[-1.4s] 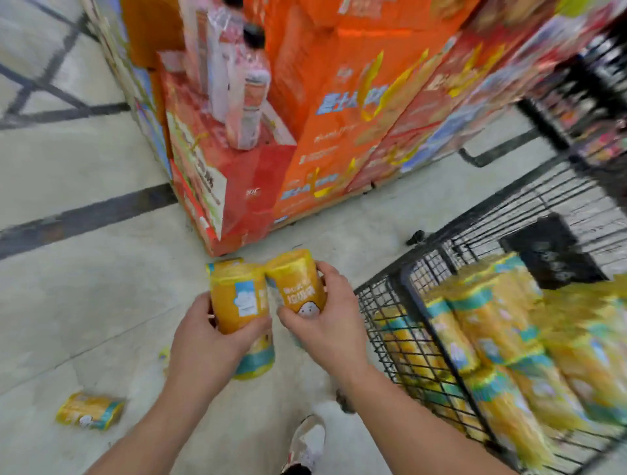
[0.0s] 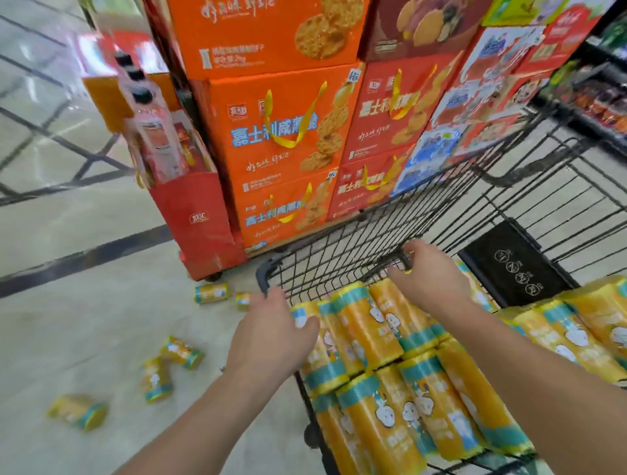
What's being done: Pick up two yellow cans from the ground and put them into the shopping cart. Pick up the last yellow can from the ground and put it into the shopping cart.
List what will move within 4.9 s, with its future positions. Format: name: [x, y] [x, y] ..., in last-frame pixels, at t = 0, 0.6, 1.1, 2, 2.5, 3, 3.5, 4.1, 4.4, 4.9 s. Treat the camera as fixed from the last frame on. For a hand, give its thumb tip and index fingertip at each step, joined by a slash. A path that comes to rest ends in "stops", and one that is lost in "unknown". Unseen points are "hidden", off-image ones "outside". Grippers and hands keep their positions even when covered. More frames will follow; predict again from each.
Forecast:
yellow can with teal band: [319, 348] hidden hidden hidden hidden [312, 324] stops
yellow can with teal band: [156, 379] [156, 379] [156, 379] [107, 360] [137, 260] [422, 254] [460, 290] [483, 282] stops
yellow can with teal band: [182, 353] [182, 353] [182, 353] [144, 340] [156, 227] [471, 239] [483, 272] [499, 260] stops
left hand: [315, 308]/[288, 303] [34, 311]/[14, 303] [126, 375]/[106, 379] [104, 353]/[86, 348] [104, 242]/[86, 225] [464, 234]/[421, 240] [466, 275]/[452, 267] [299, 233]/[294, 227] outside outside
right hand: [389, 265]/[404, 251] [112, 295]/[132, 275] [156, 353]/[169, 335] [119, 349]/[146, 322] [88, 233]/[126, 186] [458, 241]/[479, 211] [491, 280]/[500, 276] [358, 234]/[359, 234] [108, 266]/[114, 256] [102, 324]/[114, 308]

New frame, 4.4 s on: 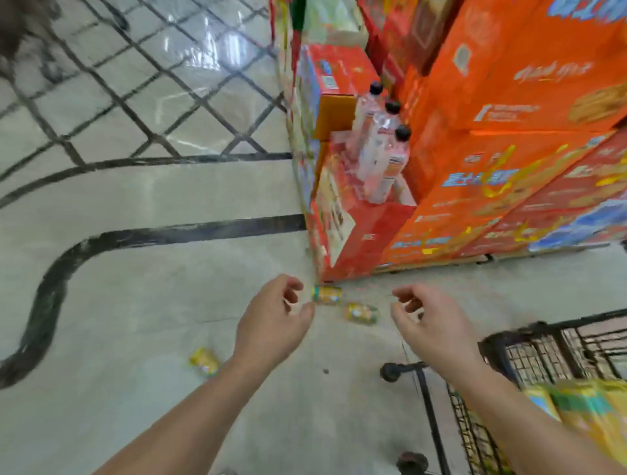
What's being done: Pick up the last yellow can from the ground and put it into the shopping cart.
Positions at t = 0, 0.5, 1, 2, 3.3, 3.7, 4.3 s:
yellow can with teal band: [206, 361] [206, 361] [206, 361] [258, 323] outside outside hidden
yellow can with teal band: [328, 294] [328, 294] [322, 292] [308, 310] outside outside hidden
left hand: [312, 302]/[305, 290] [213, 332]/[208, 311] [219, 358]/[232, 344] [267, 330]/[257, 309] outside/[547, 410] outside/[589, 387] [400, 280]/[388, 255]
right hand: [391, 306]/[391, 296] [289, 319]/[295, 305] [317, 310]/[321, 291] [300, 322]/[312, 300] outside outside [424, 275]/[435, 264]

